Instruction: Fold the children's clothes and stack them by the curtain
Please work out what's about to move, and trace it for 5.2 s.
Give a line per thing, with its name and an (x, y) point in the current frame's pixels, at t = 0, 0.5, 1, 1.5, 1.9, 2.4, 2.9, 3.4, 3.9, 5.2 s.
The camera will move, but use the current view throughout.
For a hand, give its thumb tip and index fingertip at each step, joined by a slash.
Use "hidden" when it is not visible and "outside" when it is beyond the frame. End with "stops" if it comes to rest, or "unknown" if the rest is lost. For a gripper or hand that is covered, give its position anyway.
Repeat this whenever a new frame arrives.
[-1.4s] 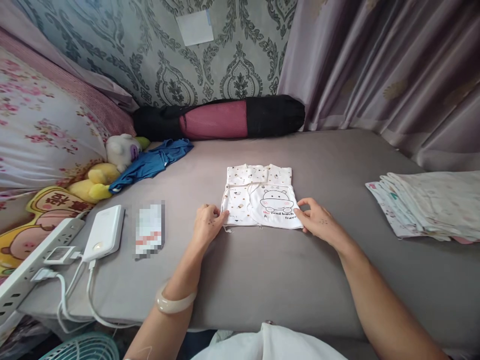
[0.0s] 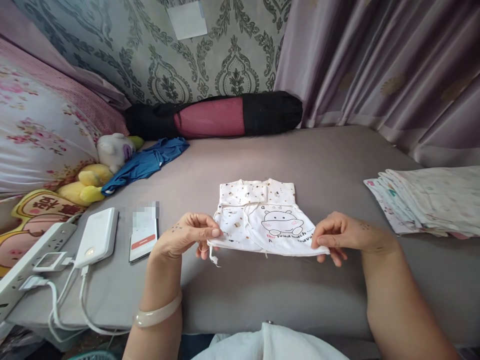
white patterned baby shirt: (261, 218) (258, 200) stops
left hand: (221, 231)/(218, 235) (212, 196)/(220, 197) (221, 195)/(225, 189) (235, 200)/(229, 185) (232, 204)/(222, 183) (223, 206)/(221, 201) (222, 205)/(226, 201) (221, 203)/(225, 201) (254, 204)/(255, 190) (252, 196)/(247, 185)
right hand: (315, 242)/(313, 250) (310, 202)/(297, 199) (296, 203)/(288, 189) (282, 206)/(286, 185) (280, 207)/(290, 180) (295, 205)/(295, 210) (289, 207)/(296, 216) (296, 205)/(301, 219) (258, 204)/(254, 189) (262, 198)/(265, 184)

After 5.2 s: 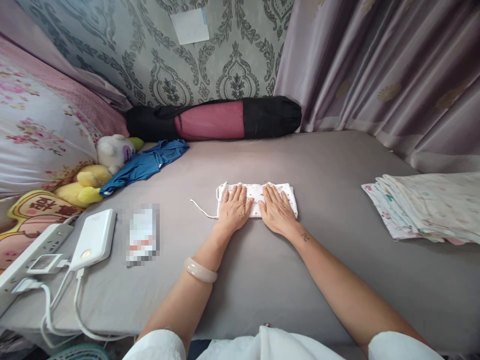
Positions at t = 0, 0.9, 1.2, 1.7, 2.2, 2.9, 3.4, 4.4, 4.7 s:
left hand: (251, 199)/(246, 188) (242, 198)/(237, 189) (239, 199)/(233, 188) (233, 196)/(226, 184) (233, 195)/(226, 184) (233, 194)/(233, 185) (209, 185)/(209, 185) (204, 187)/(202, 184) (203, 187)/(202, 184)
right hand: (261, 202)/(264, 188) (268, 200)/(273, 188) (274, 200)/(278, 188) (281, 195)/(288, 184) (281, 195)/(287, 183) (270, 198)/(275, 186) (260, 198)/(265, 186) (235, 199)/(238, 186) (225, 203)/(231, 188)

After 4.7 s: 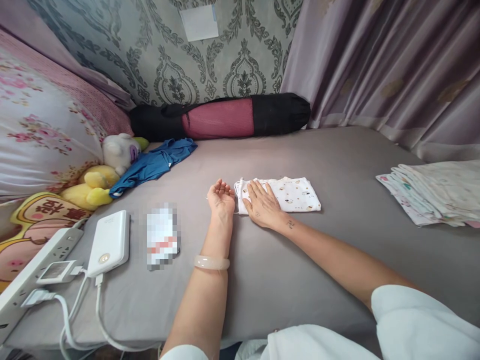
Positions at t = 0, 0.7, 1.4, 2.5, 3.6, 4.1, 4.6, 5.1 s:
left hand: (221, 184)/(220, 181) (211, 179)/(211, 177) (243, 178)/(244, 175) (265, 198)/(270, 192) (260, 193)/(253, 184) (247, 186)/(251, 185) (247, 189)/(245, 184) (248, 185)/(246, 181)
right hand: (244, 199)/(248, 185) (234, 200)/(236, 184) (249, 198)/(249, 186) (271, 196)/(270, 183) (288, 190)/(294, 180) (295, 183)/(292, 186) (292, 185)/(291, 181) (298, 183)/(296, 180)

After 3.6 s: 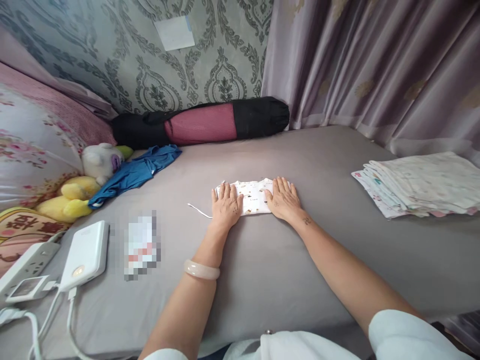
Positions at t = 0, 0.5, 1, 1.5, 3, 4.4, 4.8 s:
left hand: (241, 195)/(234, 186) (228, 189)/(233, 187) (229, 191)/(228, 187) (228, 188)/(227, 184) (222, 206)/(231, 203) (255, 194)/(252, 184) (256, 195)/(252, 186)
right hand: (267, 190)/(275, 180) (274, 183)/(274, 186) (274, 185)/(274, 181) (278, 183)/(276, 180) (303, 197)/(291, 197) (259, 196)/(255, 183) (260, 198)/(255, 186)

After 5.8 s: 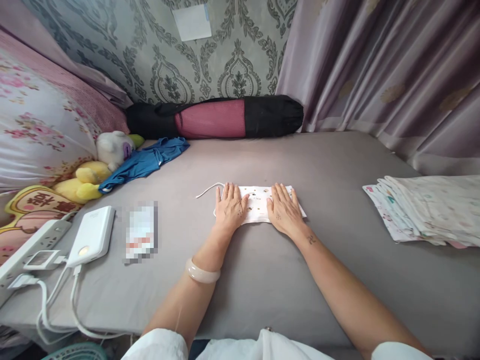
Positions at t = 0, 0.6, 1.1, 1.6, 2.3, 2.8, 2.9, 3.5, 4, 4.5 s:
left hand: (248, 197)/(240, 187) (239, 194)/(232, 183) (236, 194)/(230, 185) (204, 176)/(215, 180) (199, 181)/(205, 183) stops
right hand: (270, 200)/(272, 188) (277, 196)/(282, 184) (283, 195)/(289, 185) (276, 198)/(281, 187) (265, 201)/(269, 189) (255, 199)/(259, 186) (252, 199)/(257, 187) (243, 198)/(248, 185) (240, 201)/(245, 188) (220, 201)/(229, 186)

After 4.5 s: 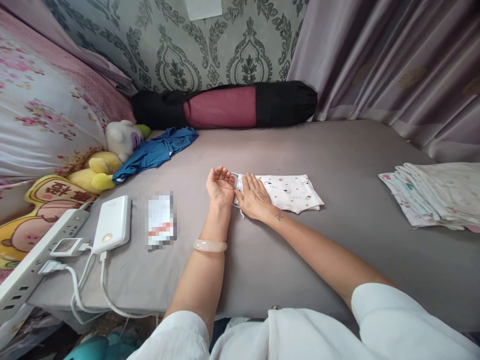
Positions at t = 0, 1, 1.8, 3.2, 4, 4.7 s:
left hand: (214, 167)/(221, 169) (199, 167)/(211, 168) (259, 188)/(261, 178) (270, 188)/(267, 178) (256, 184)/(260, 175) (272, 191)/(267, 180)
right hand: (236, 190)/(243, 176) (233, 191)/(238, 175) (269, 189)/(271, 176) (280, 188)/(279, 176) (265, 194)/(266, 179) (279, 189)/(281, 179)

